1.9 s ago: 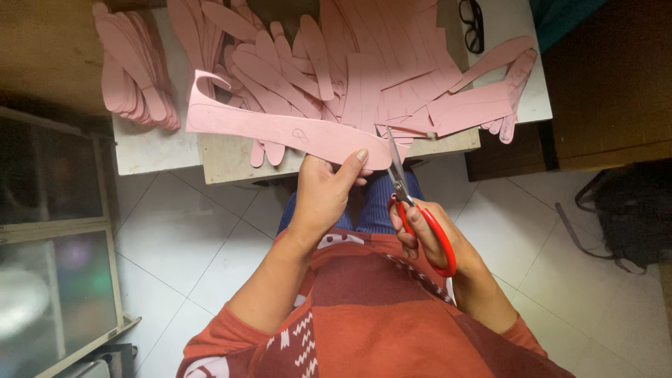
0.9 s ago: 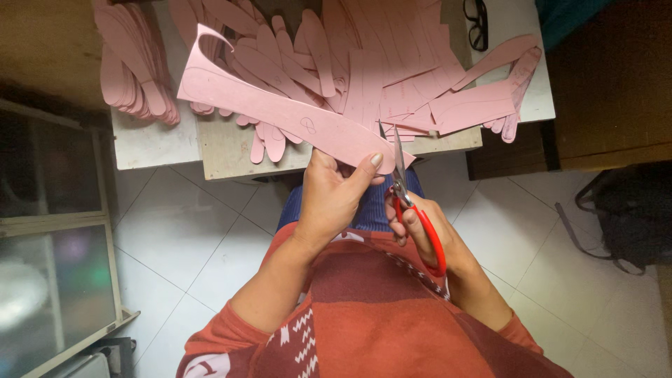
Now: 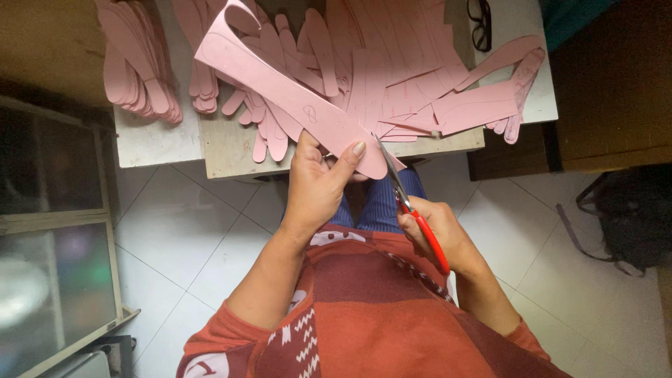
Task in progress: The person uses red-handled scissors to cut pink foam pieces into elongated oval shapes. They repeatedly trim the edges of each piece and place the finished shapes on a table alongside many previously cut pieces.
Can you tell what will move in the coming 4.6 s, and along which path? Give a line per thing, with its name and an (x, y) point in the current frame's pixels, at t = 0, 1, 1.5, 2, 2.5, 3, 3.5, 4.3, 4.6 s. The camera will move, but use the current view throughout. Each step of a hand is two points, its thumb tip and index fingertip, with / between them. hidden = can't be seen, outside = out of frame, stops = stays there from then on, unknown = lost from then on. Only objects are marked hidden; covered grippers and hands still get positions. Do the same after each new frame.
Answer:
red-handled scissors: (407, 206) (414, 194) (416, 206) (409, 221) (408, 221) (405, 220) (405, 220) (406, 209) (407, 209)
narrow pink foam insole piece: (297, 103) (337, 113) (351, 157) (378, 195) (378, 196) (377, 196) (377, 192) (389, 207) (390, 206)
left hand: (359, 149)/(349, 132) (380, 170)/(376, 152) (327, 129)/(320, 106) (362, 153)/(360, 132) (362, 152)/(359, 135) (365, 152)/(361, 131) (362, 151)/(355, 128) (376, 164)/(358, 125) (378, 164)/(360, 124)
right hand: (400, 215)/(406, 229) (398, 203)/(398, 218) (402, 219)/(400, 221) (391, 232)/(379, 211) (391, 228)/(386, 225) (386, 226)/(383, 221) (385, 225)/(380, 216) (376, 233)/(371, 195) (377, 233)/(371, 194)

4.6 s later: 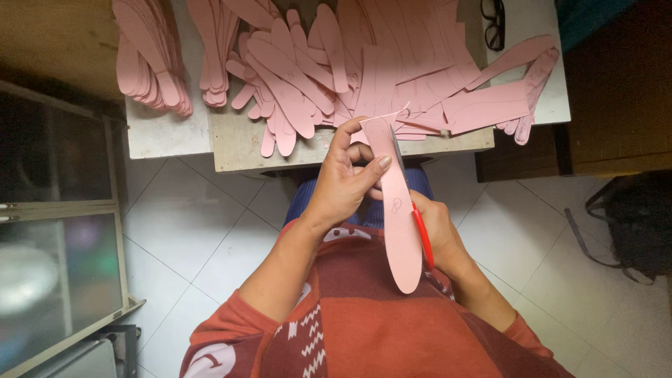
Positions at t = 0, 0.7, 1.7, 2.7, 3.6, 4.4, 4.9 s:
red-handled scissors: (414, 207) (414, 187) (430, 177) (427, 179) (421, 209) (417, 185) (420, 188)
narrow pink foam insole piece: (397, 204) (404, 217) (410, 217) (383, 222) (319, 216) (317, 159) (320, 154)
left hand: (386, 161)/(369, 120) (396, 155)/(391, 136) (417, 149)/(418, 131) (409, 158)/(409, 144) (376, 172)/(388, 166) (401, 151)/(407, 156) (400, 151)/(407, 155)
right hand: (382, 230)/(378, 191) (381, 221)/(388, 170) (396, 188)/(401, 144) (413, 190)/(403, 149) (412, 220)/(420, 224) (408, 194)/(394, 165) (417, 195)/(392, 187)

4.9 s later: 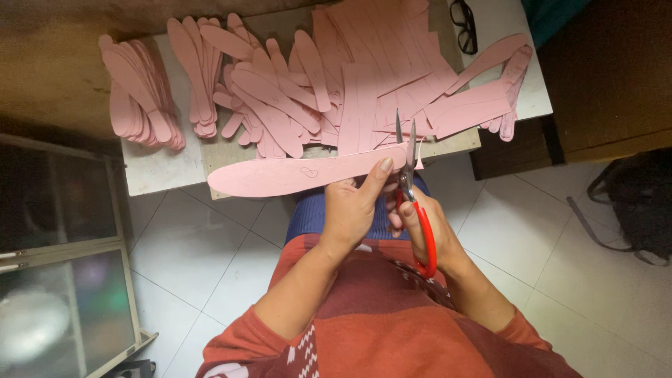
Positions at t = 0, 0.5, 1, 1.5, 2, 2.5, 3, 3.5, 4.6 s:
red-handled scissors: (410, 195) (410, 205) (408, 198) (409, 201) (409, 215) (409, 215) (414, 214) (409, 212) (413, 226)
narrow pink foam insole piece: (309, 173) (301, 152) (304, 146) (305, 123) (321, 108) (324, 105) (364, 110) (351, 110) (360, 141)
left hand: (385, 162)/(394, 165) (376, 163)/(383, 161) (390, 167)/(380, 161) (384, 170)/(367, 141) (374, 181)/(357, 128) (372, 179)/(361, 128) (374, 168)/(358, 133) (368, 168)/(353, 135) (370, 175)/(357, 146)
right hand: (406, 203)/(383, 197) (407, 208)/(397, 225) (403, 208)/(383, 198) (404, 208)/(396, 214) (399, 220)/(412, 232) (399, 219)/(416, 234) (398, 215)/(403, 219) (397, 214)/(406, 230) (394, 219)/(381, 209)

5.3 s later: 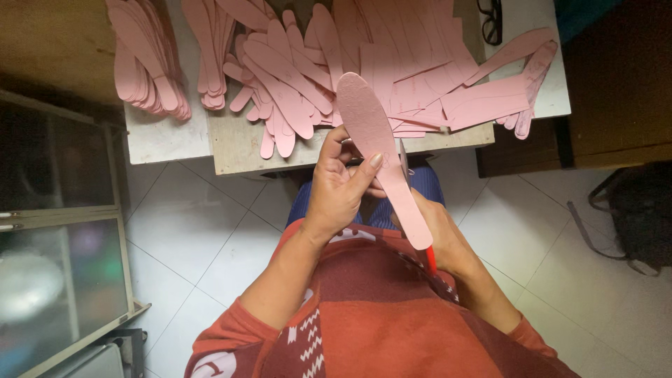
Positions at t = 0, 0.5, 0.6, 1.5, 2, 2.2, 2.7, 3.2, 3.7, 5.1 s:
red-handled scissors: (413, 195) (412, 195) (415, 195) (412, 193) (417, 191) (417, 190) (414, 187) (418, 189) (416, 188) (393, 189)
narrow pink foam insole piece: (385, 161) (384, 161) (390, 166) (384, 163) (396, 176) (395, 175) (391, 172) (369, 154) (376, 153) (299, 71)
wide pink foam sheet with two traced outlines: (377, 71) (377, 71) (377, 71) (377, 71) (377, 71) (377, 71) (377, 71) (377, 71) (377, 71) (379, 102)
left hand: (376, 158)/(362, 126) (378, 159)/(363, 130) (381, 161)/(368, 131) (378, 160)/(365, 132) (392, 171)/(383, 143) (390, 170)/(381, 142) (386, 168)/(376, 141) (352, 148)/(355, 140) (388, 193)/(387, 185) (384, 135)/(369, 125)
right hand: (393, 226)/(385, 188) (390, 225)/(383, 191) (389, 225)/(385, 182) (397, 216)/(394, 201) (395, 203)/(391, 185) (399, 202)/(396, 198) (401, 195)/(396, 199) (399, 213)/(398, 212) (395, 209)/(392, 207) (372, 182)/(371, 189)

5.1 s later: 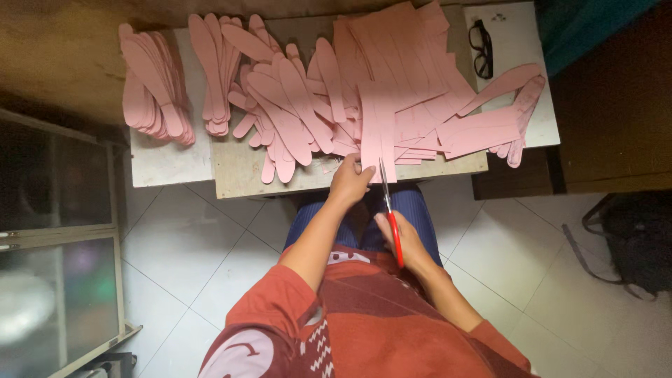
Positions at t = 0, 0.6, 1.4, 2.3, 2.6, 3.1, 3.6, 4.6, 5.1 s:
red-handled scissors: (391, 214) (400, 231) (402, 231) (418, 238) (418, 236) (417, 228) (430, 220) (445, 204) (423, 210)
wide pink foam sheet with two traced outlines: (377, 130) (341, 100) (342, 227) (373, 248) (374, 245) (366, 237) (370, 236) (363, 203) (335, 203)
left hand: (382, 161)/(367, 150) (362, 180)/(350, 151) (342, 172)/(335, 137) (376, 195)/(376, 164) (377, 194)/(375, 163) (372, 188)/(371, 160) (394, 192)/(405, 166) (378, 198)/(397, 176) (389, 199)/(398, 204)
right hand: (370, 207)/(370, 213) (393, 240)/(375, 224) (393, 247)/(376, 222) (406, 250)/(391, 208) (409, 248)/(388, 221) (406, 233)/(406, 246) (424, 236)/(400, 189) (450, 211)/(417, 230) (425, 222)/(387, 207)

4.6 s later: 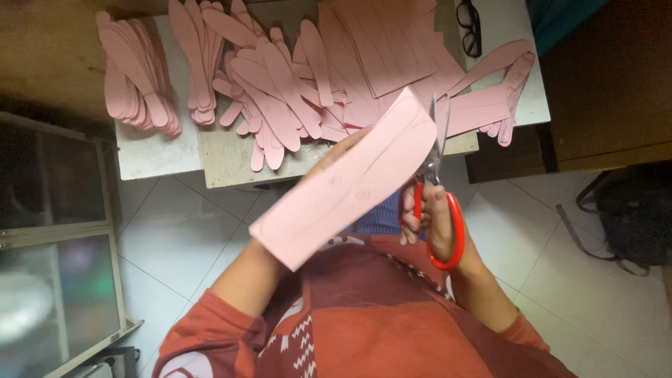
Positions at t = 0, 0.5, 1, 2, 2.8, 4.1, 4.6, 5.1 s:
red-handled scissors: (434, 184) (412, 190) (408, 197) (404, 203) (405, 215) stops
wide pink foam sheet with two traced outlines: (349, 183) (322, 185) (308, 172) (297, 154) (301, 106) (316, 96) (328, 94) (337, 97)
left hand: (365, 179)/(385, 157) (378, 181)/(387, 186) (360, 178)/(381, 178) (351, 172)/(359, 164) (345, 156)/(336, 137) (369, 175)/(364, 152) (358, 160)/(346, 138) (362, 166)/(354, 139)
right hand: (439, 189)/(408, 211) (414, 201)/(377, 189) (412, 209)/(386, 216) (405, 216)/(384, 216) (398, 224)/(405, 239) (400, 227)/(411, 243) (398, 224)/(402, 241) (398, 225)/(409, 244)

